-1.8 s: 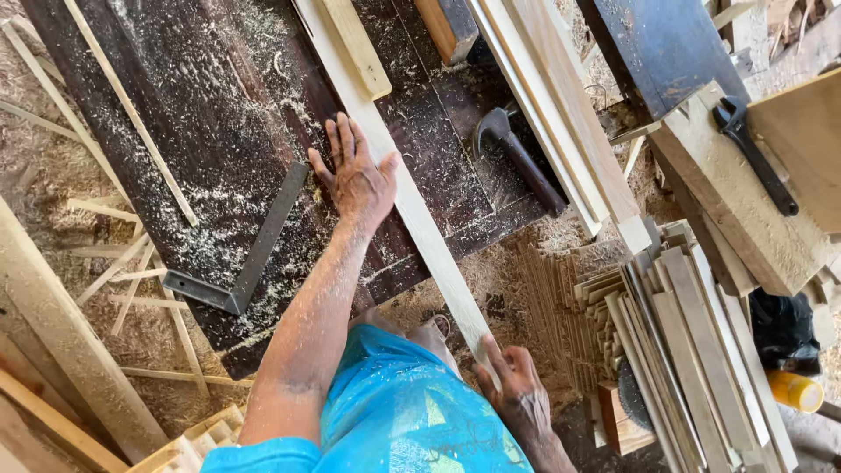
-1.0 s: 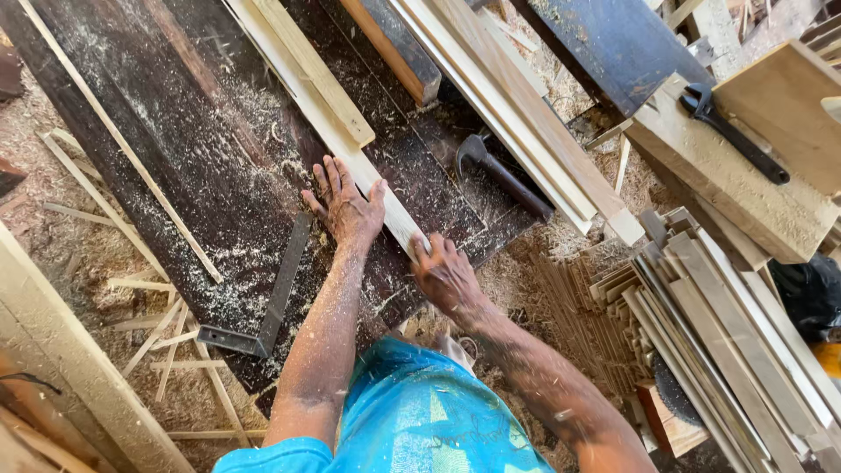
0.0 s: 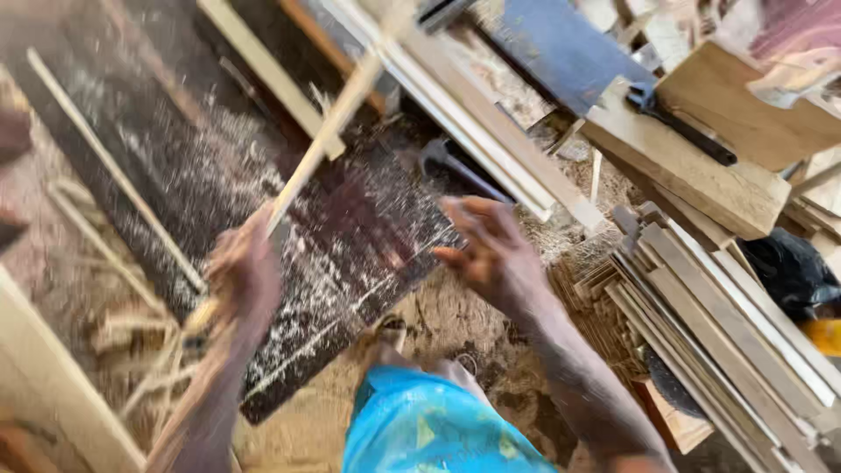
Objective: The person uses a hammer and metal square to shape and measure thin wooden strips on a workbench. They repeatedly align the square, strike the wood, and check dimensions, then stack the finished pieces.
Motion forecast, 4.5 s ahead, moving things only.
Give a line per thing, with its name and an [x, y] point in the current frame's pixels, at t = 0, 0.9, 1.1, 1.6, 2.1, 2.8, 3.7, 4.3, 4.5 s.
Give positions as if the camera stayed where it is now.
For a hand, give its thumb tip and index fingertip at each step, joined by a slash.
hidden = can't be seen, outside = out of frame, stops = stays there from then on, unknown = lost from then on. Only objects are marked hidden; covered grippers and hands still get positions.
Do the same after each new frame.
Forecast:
pale wooden slat: [305, 164] [412, 274] [398, 260] [358, 198] [309, 148] [532, 392] [505, 247] stops
tan wood-grain slat: [493, 112] [493, 112] [493, 112] [493, 112] [493, 112] [493, 112] [509, 137] [529, 172] [471, 206]
long thin wood strip: hidden hidden hidden hidden hidden [395, 213] [252, 327] [142, 414] [142, 414]
left hand: [280, 227]/[277, 203] [394, 242]/[350, 226] [386, 228]/[340, 211] [373, 211]/[325, 191] [349, 177]/[302, 154] [468, 255]/[470, 259] [176, 394]/[171, 389] [269, 296]/[261, 285] [358, 224]/[337, 208]
right hand: [435, 263]/[445, 204] [535, 447]/[536, 395] [520, 427]/[524, 380] [462, 349]/[467, 310] [384, 248]/[385, 225] outside [539, 187]/[560, 166] [589, 244]/[565, 255] [567, 313]/[548, 305]

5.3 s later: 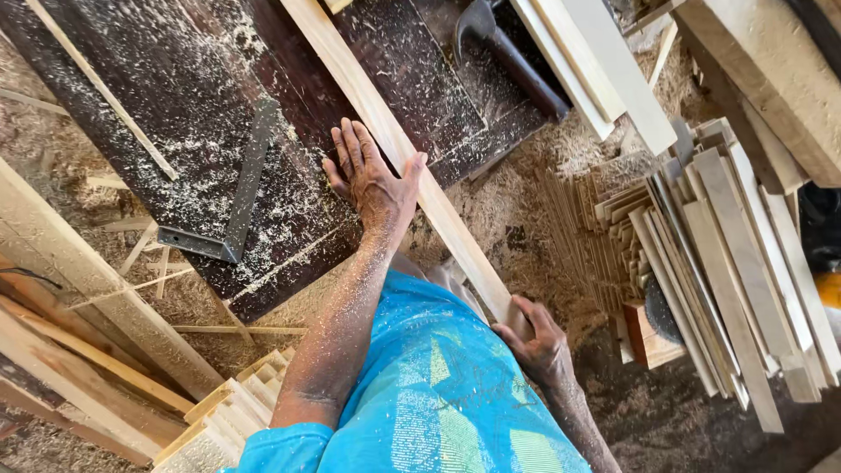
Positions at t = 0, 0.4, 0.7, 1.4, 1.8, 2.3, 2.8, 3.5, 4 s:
tan wood-grain slat: [401, 158] [414, 168] [405, 159] [373, 92] [349, 56] outside [407, 78] [459, 175] [412, 166]
left hand: [421, 159]/[354, 122] [415, 155]/[368, 129] [415, 156]/[362, 124] [379, 92]/[325, 53] [362, 50]/[304, 15] [360, 51]/[299, 8] [420, 76]/[396, 32] [426, 208]/[444, 168] [395, 163]/[417, 139]
right hand: [495, 327]/[517, 299] [512, 328]/[527, 302] [498, 326]/[514, 292] [467, 267]/[474, 233] [439, 211]/[445, 183] [375, 103]/[380, 89] [447, 221]/[433, 194] [682, 250]/[698, 237] [614, 276]/[625, 248]

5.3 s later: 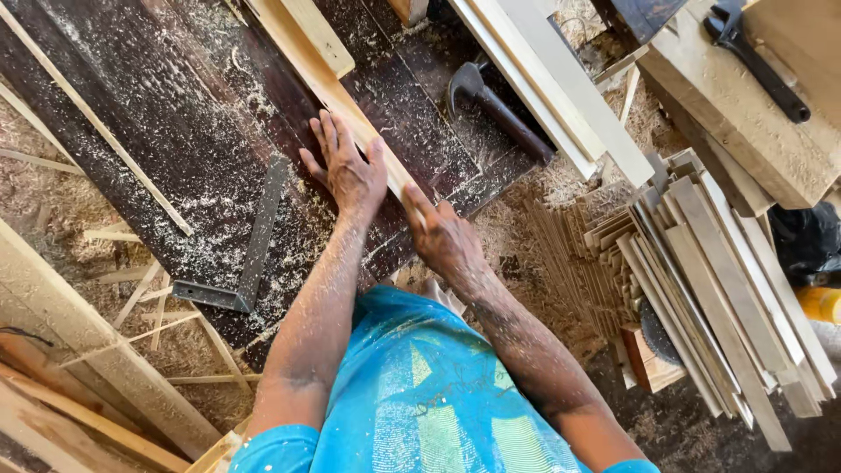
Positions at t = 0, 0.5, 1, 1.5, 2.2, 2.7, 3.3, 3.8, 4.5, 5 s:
tan wood-grain slat: [335, 99] [292, 46] [313, 28] [482, 370] [525, 201] stops
grey-white wooden slat: [582, 89] [582, 89] [582, 89] [582, 89] [582, 89] [530, 86] [466, 176] [417, 195] [389, 158] [327, 89]
left hand: [377, 138]/[326, 109] [334, 76]/[287, 46] [381, 134]/[387, 122] [511, 301]/[524, 277] [471, 187]/[465, 176] [485, 180]/[479, 169] [396, 146]/[396, 120] [414, 192]/[365, 170] [354, 103]/[303, 81] [354, 99]/[300, 74]
right hand: [409, 215]/[410, 186] [353, 134]/[352, 106] [427, 201]/[427, 174] outside [646, 185]/[650, 190] [619, 165]/[625, 156] [549, 353]/[555, 335] [531, 391]/[548, 359] [482, 318]/[490, 286] [403, 201]/[400, 171]

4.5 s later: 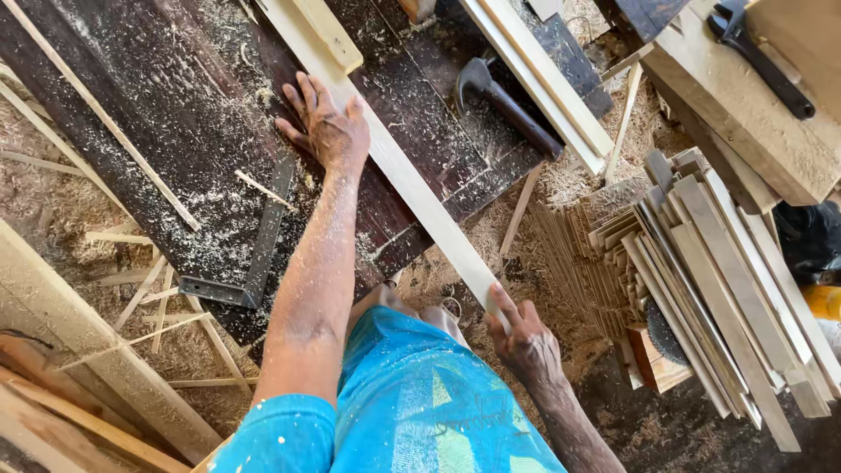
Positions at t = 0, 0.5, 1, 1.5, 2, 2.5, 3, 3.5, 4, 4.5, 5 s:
grey-white wooden slat: [392, 160] [334, 87] [348, 108] [427, 246] [425, 224] [399, 183] [367, 129] [352, 103] [373, 91] [629, 315] [583, 192]
long thin wood strip: hidden hidden hidden hidden hidden hidden hidden hidden [332, 120] [283, 165] [225, 225]
left hand: [359, 101]/[307, 79] [360, 96]/[305, 71] [342, 78]/[335, 66] [331, 240]/[351, 222] [397, 181]/[352, 160] [384, 147]/[334, 124] [385, 132]/[324, 108] [368, 93]/[306, 71] [356, 119]/[317, 111] [295, 138]/[273, 120] [250, 201]/[219, 189]
right hand: [490, 320]/[498, 287] [410, 200]/[407, 169] [401, 224]/[424, 176] [621, 348]/[692, 318] [546, 406]/[566, 363] [524, 368]/[528, 330] [480, 296]/[480, 259] [422, 216]/[424, 178] [462, 219]/[483, 186] [504, 447]/[508, 450] [548, 266]/[569, 266]

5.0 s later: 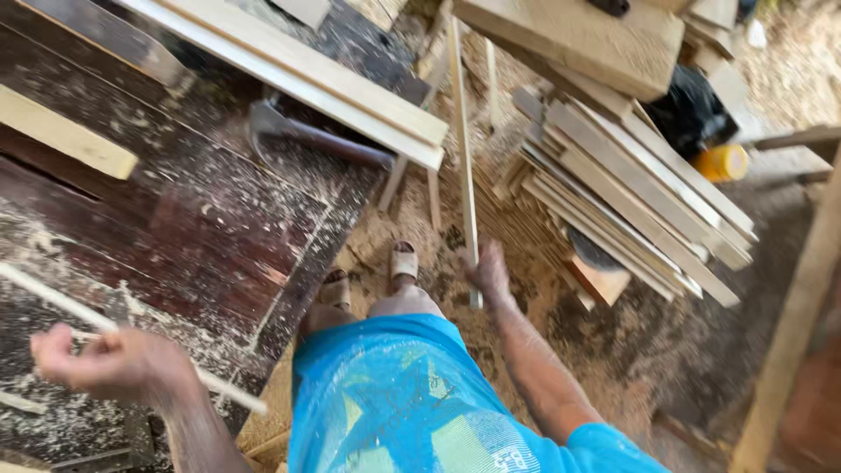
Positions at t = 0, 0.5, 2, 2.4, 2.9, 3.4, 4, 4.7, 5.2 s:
grey-white wooden slat: [465, 158] [400, 197] stops
cream wooden slat: [309, 68] [296, 63] [327, 316] [257, 261] [181, 207] [88, 176] [187, 233] [369, 252] [244, 236]
long thin wood strip: [131, 336] hidden outside stops
left hand: [88, 352]/[40, 361] outside [259, 297]/[249, 265] [251, 243]/[196, 235] [180, 200]/[120, 187] [126, 184]/[58, 172] [269, 285]/[215, 248] [316, 238]/[211, 230] [249, 228]/[178, 226]
right hand: [456, 250]/[477, 240] [381, 117]/[401, 105] [485, 396]/[475, 369] [414, 357]/[412, 322] [371, 307]/[363, 282] [227, 253]/[222, 231] [274, 277]/[268, 258] [461, 329]/[468, 295] [412, 347]/[408, 310]

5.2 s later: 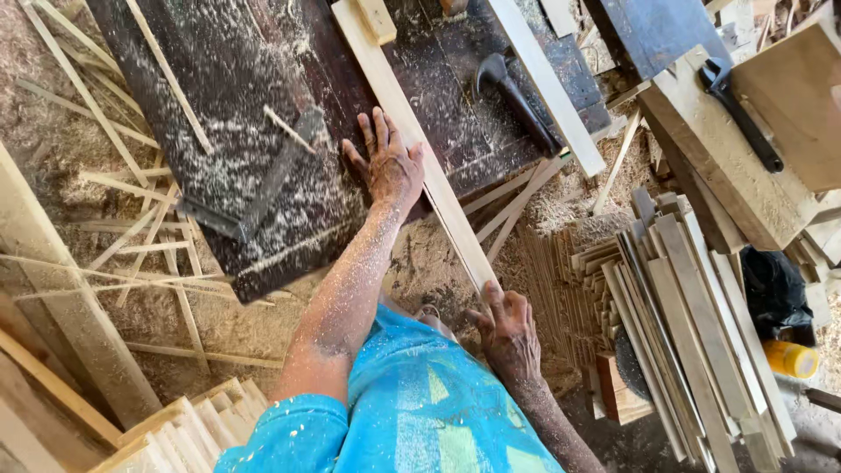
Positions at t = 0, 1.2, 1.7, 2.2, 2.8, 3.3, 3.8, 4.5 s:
cream wooden slat: [414, 147] [374, 81] [368, 61] [406, 220] [508, 339] [515, 225] stops
white wooden slat: [547, 87] [547, 87] [547, 87] [547, 87] [547, 87] [532, 101] [514, 121] [410, 222]
long thin wood strip: hidden hidden hidden [383, 182] [354, 200] hidden hidden hidden
right hand: [473, 315]/[491, 281] [420, 183]/[427, 162] [394, 107]/[398, 99] [478, 389]/[490, 369] [503, 447]/[487, 457] [563, 166]/[593, 154] [573, 209]/[556, 217] [526, 367]/[514, 365]

